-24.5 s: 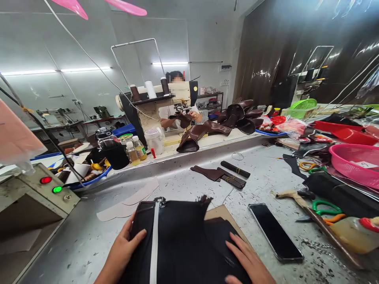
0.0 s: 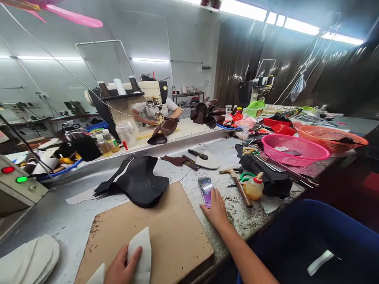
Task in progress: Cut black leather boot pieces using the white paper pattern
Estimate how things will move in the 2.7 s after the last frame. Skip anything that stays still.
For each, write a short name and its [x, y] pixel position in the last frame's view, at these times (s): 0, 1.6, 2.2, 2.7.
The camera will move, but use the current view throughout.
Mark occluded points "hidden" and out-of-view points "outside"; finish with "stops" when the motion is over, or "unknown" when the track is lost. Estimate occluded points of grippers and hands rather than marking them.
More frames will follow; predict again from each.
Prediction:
stack of white curved pieces: [27, 264] [27, 264] [27, 264] outside

